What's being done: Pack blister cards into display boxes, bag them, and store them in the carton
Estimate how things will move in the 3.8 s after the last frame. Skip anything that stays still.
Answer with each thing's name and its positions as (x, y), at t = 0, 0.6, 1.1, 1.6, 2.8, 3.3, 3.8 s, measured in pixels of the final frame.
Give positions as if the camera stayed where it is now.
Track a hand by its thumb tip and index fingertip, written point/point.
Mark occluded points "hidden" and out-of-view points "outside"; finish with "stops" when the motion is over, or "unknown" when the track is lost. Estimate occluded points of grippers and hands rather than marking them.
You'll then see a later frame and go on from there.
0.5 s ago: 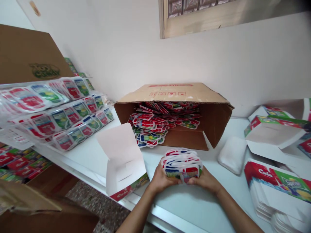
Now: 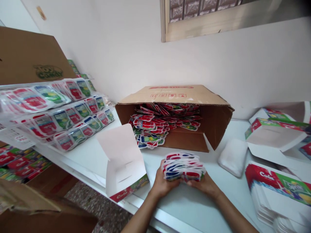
stack of blister cards: (183, 167) (181, 163) (165, 155) (125, 167) (123, 152) (115, 163) (118, 160)
left hand: (182, 181)/(177, 161) (184, 179)/(174, 160) (163, 165)/(150, 154) (123, 166)/(121, 159) (114, 146)/(121, 147) unknown
right hand: (187, 183)/(183, 166) (184, 176)/(180, 166) (165, 165)/(164, 153) (126, 171)/(128, 155) (119, 156)/(122, 148) (114, 169)/(119, 162) (123, 161)/(127, 155)

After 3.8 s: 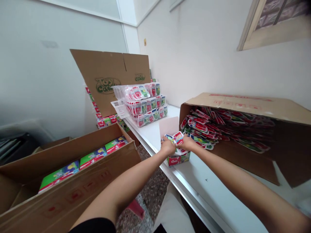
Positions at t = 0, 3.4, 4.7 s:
stack of blister cards: (175, 140) (220, 174) (230, 187)
red and green Cola/Sprite display box: (177, 155) (223, 186) (237, 192)
left hand: (176, 140)/(170, 137) (202, 161)/(203, 157) (248, 173)/(241, 166)
right hand: (178, 142)/(180, 140) (246, 179)/(240, 173) (252, 189)/(245, 182)

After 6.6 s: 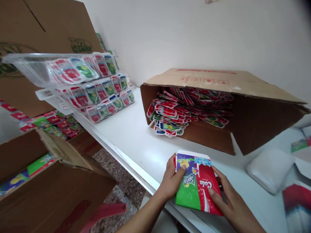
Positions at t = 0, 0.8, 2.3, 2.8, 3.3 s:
red and green Cola/Sprite display box: (197, 183) (197, 185) (198, 185) (196, 185) (208, 192)
right hand: (211, 187)/(213, 167) (196, 164)/(191, 160) (204, 157)/(200, 155) (218, 159)/(205, 153) (252, 217)/(242, 180)

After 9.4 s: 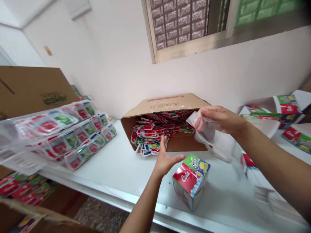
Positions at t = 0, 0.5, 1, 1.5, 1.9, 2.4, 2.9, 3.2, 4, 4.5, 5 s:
clear plastic bag: (205, 128) (181, 132) (183, 135) (185, 140) (179, 143) (178, 144) (179, 147) (181, 150) (192, 170) (190, 176) (196, 175)
left hand: (182, 156)/(165, 137) (164, 137)/(160, 139) (173, 143)/(170, 146) (174, 141)/(170, 148) (167, 139)/(169, 153) (173, 146)/(169, 147) (168, 151)/(168, 150) (171, 161)/(167, 160) (185, 201)/(186, 183) (186, 207)/(181, 191) (194, 206)/(178, 183)
right hand: (203, 112)/(201, 122) (198, 106)/(189, 118) (190, 137)/(191, 136) (194, 141)/(195, 143) (188, 146)/(194, 134) (192, 141)/(191, 138) (192, 149)/(189, 142) (198, 155)/(193, 147) (218, 174)/(211, 166) (214, 176)/(207, 165) (214, 181)/(209, 164)

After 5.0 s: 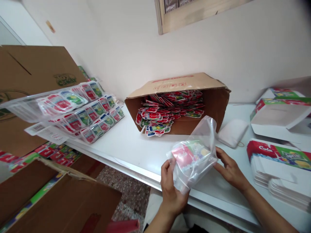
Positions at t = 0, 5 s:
left hand: (187, 180)/(175, 160) (177, 160)/(181, 152)

